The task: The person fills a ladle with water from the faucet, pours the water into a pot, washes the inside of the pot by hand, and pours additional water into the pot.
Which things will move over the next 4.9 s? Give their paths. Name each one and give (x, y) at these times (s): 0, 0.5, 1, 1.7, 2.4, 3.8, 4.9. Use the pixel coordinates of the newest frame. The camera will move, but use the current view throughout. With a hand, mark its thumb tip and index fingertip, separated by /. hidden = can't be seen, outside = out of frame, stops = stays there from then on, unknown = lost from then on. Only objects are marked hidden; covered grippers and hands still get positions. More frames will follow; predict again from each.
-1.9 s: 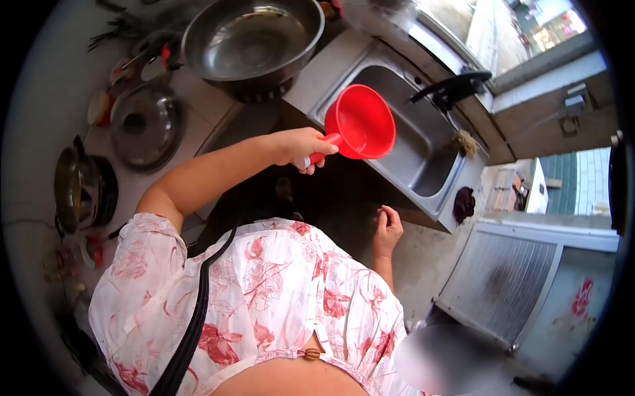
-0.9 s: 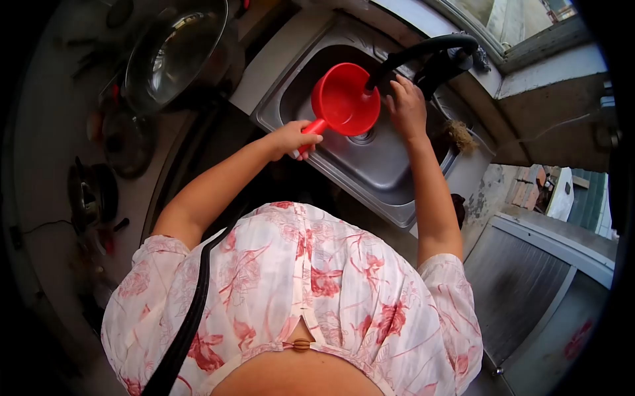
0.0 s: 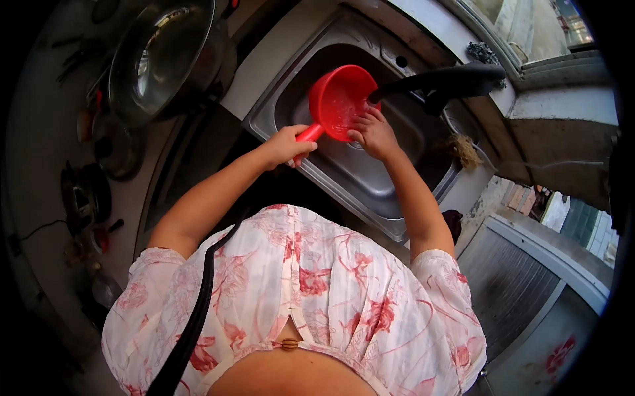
red plastic ladle: (343, 103) (353, 123) (350, 127) (346, 109) (347, 121) (348, 117) (331, 80)
left hand: (317, 147)/(316, 140) (326, 155)/(322, 153) (323, 158)/(320, 155) (324, 147)/(323, 139) (322, 156)/(320, 154) (326, 155)/(326, 146) (295, 128)/(294, 100)
right hand: (351, 132)/(352, 126) (358, 103)/(357, 101) (358, 107)/(353, 108) (335, 150)/(330, 138) (336, 117)/(337, 106) (343, 121)/(347, 110) (392, 130)/(395, 122)

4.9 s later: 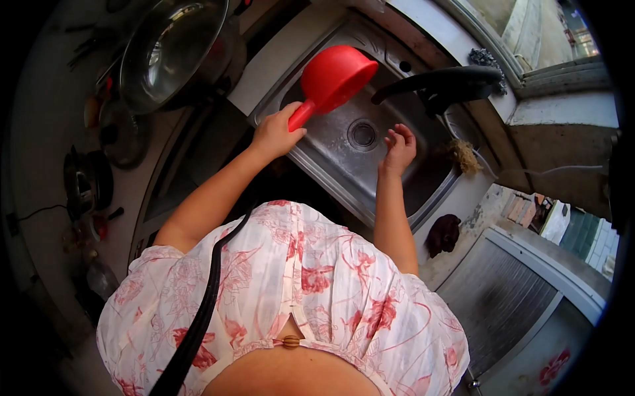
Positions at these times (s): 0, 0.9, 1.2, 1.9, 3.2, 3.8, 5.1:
red plastic ladle: (335, 79) (359, 117) (364, 124) (360, 116) (363, 135) (358, 121) (340, 120)
left hand: (298, 124)/(299, 97) (326, 155)/(329, 147) (331, 161)/(333, 151) (325, 153)/(327, 146) (330, 166)/(333, 158) (333, 154)/(335, 148) (325, 150)/(326, 147)
right hand: (394, 133)/(396, 125) (383, 125)/(382, 119) (347, 137)/(347, 136) (354, 130)/(353, 126) (351, 147)/(356, 147) (382, 134)/(383, 129) (399, 130)/(400, 125)

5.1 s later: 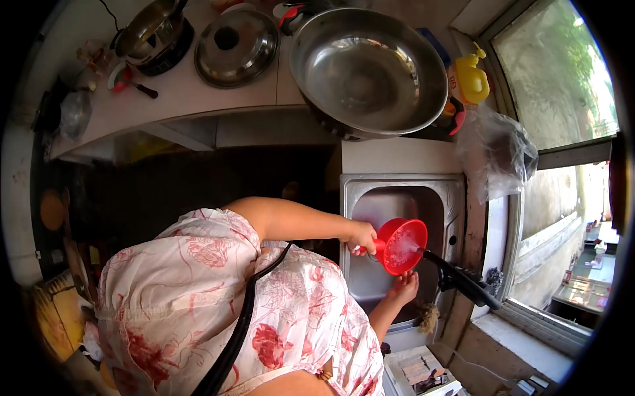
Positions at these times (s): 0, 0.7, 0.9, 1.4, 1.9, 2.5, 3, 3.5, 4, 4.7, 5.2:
red plastic ladle: (400, 247) (397, 246) (397, 246) (397, 246) (394, 245) (382, 236) (426, 223) (408, 58) (371, 2) (387, 20) outside
left hand: (373, 255)/(373, 252) (369, 254)/(370, 250) (369, 254)/(370, 250) (368, 254)/(369, 250) (365, 254)/(365, 250) (338, 247)/(340, 244) (352, 254)/(362, 246) (321, 54)/(333, 68) outside/(311, 3) (310, 6)/outside (212, 25)/(233, 19)
right hand: (415, 276)/(417, 271) (436, 260)/(433, 253) (435, 260)/(431, 255) (441, 258)/(440, 253) (451, 271)/(455, 263) (396, 282)/(399, 276) (403, 281)/(404, 276) (466, 183)/(466, 168) (388, 36)/(386, 38) (376, 37)/(378, 36) (360, 84)/(363, 77)

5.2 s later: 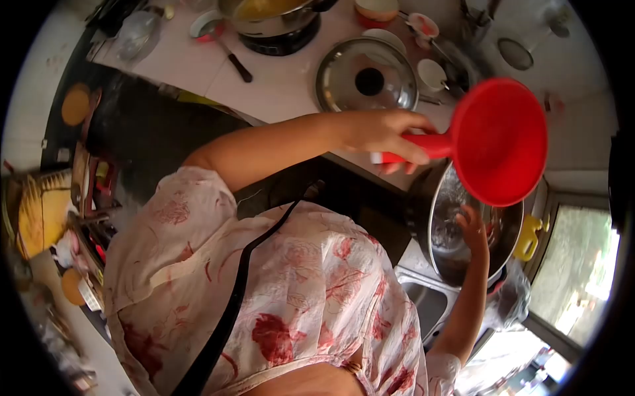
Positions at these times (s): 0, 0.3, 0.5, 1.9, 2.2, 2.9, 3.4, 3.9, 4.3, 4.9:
red plastic ladle: (494, 142) (317, 95) (275, 88) (278, 81) stops
left hand: (423, 161)/(433, 145) (257, 135)/(274, 128) (238, 125)/(245, 120) (480, 202)/(469, 204) (488, 201)/(487, 210) (494, 178)/(491, 170) (474, 127)/(463, 136) (468, 133)/(471, 130) stops
right hand: (458, 217)/(463, 207) (455, 217)/(457, 211) (456, 216)/(458, 212) (488, 219)/(485, 222) (507, 200)/(498, 201) (481, 208)/(487, 209) (465, 193)/(471, 179) (474, 145)/(493, 135) (506, 219)/(528, 218) (434, 247)/(455, 244)

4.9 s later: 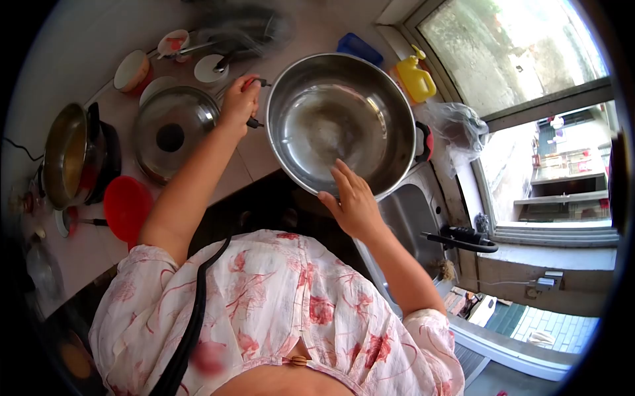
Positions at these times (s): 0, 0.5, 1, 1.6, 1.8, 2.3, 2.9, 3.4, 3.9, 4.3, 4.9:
left hand: (258, 82)/(259, 79) (249, 78)/(259, 83) (248, 79)/(259, 81) (250, 78)/(259, 83) (249, 79)/(258, 82) (248, 80)/(258, 83) (250, 80)/(260, 82) (236, 80)/(259, 79) (246, 83)/(261, 84) (261, 84)/(261, 82) (262, 84)/(257, 91)
right hand: (328, 193)/(344, 168) (306, 114)/(310, 122) (272, 89)/(280, 62) (389, 158)/(405, 137) (342, 206)/(362, 176) (269, 118)/(277, 87) (304, 67)/(311, 62) (233, 120)/(248, 84) (234, 140)/(246, 100) (326, 128)/(329, 124) (421, 141)/(420, 132)

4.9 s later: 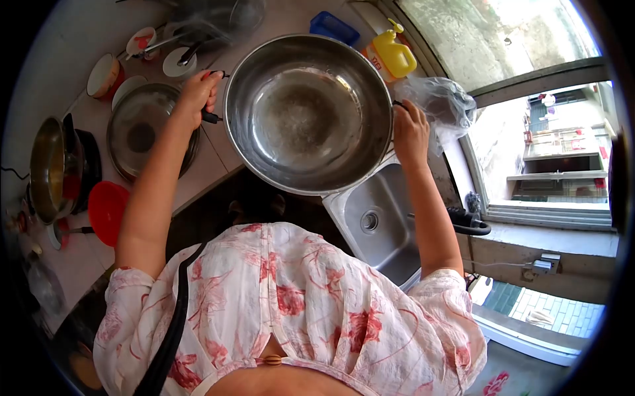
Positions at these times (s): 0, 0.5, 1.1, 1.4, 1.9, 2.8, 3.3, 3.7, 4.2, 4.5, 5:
left hand: (221, 73)/(217, 80) (220, 72)/(219, 78) (217, 73)/(218, 75) (218, 73)/(218, 76) (218, 71)/(218, 74) (220, 72)/(222, 77) (210, 74)/(220, 80) (209, 81)/(218, 80) (228, 79)/(224, 79) (231, 79)/(227, 87) (218, 84)/(226, 76)
right hand: (399, 118)/(397, 108) (388, 103)/(386, 106) (402, 103)/(399, 105) (396, 108)/(388, 100) (395, 102)/(396, 101) (398, 129)/(415, 116) (403, 94)/(400, 115) (409, 97)/(399, 94) (396, 94)/(394, 96) (398, 93)/(395, 95) (402, 92)/(396, 90)

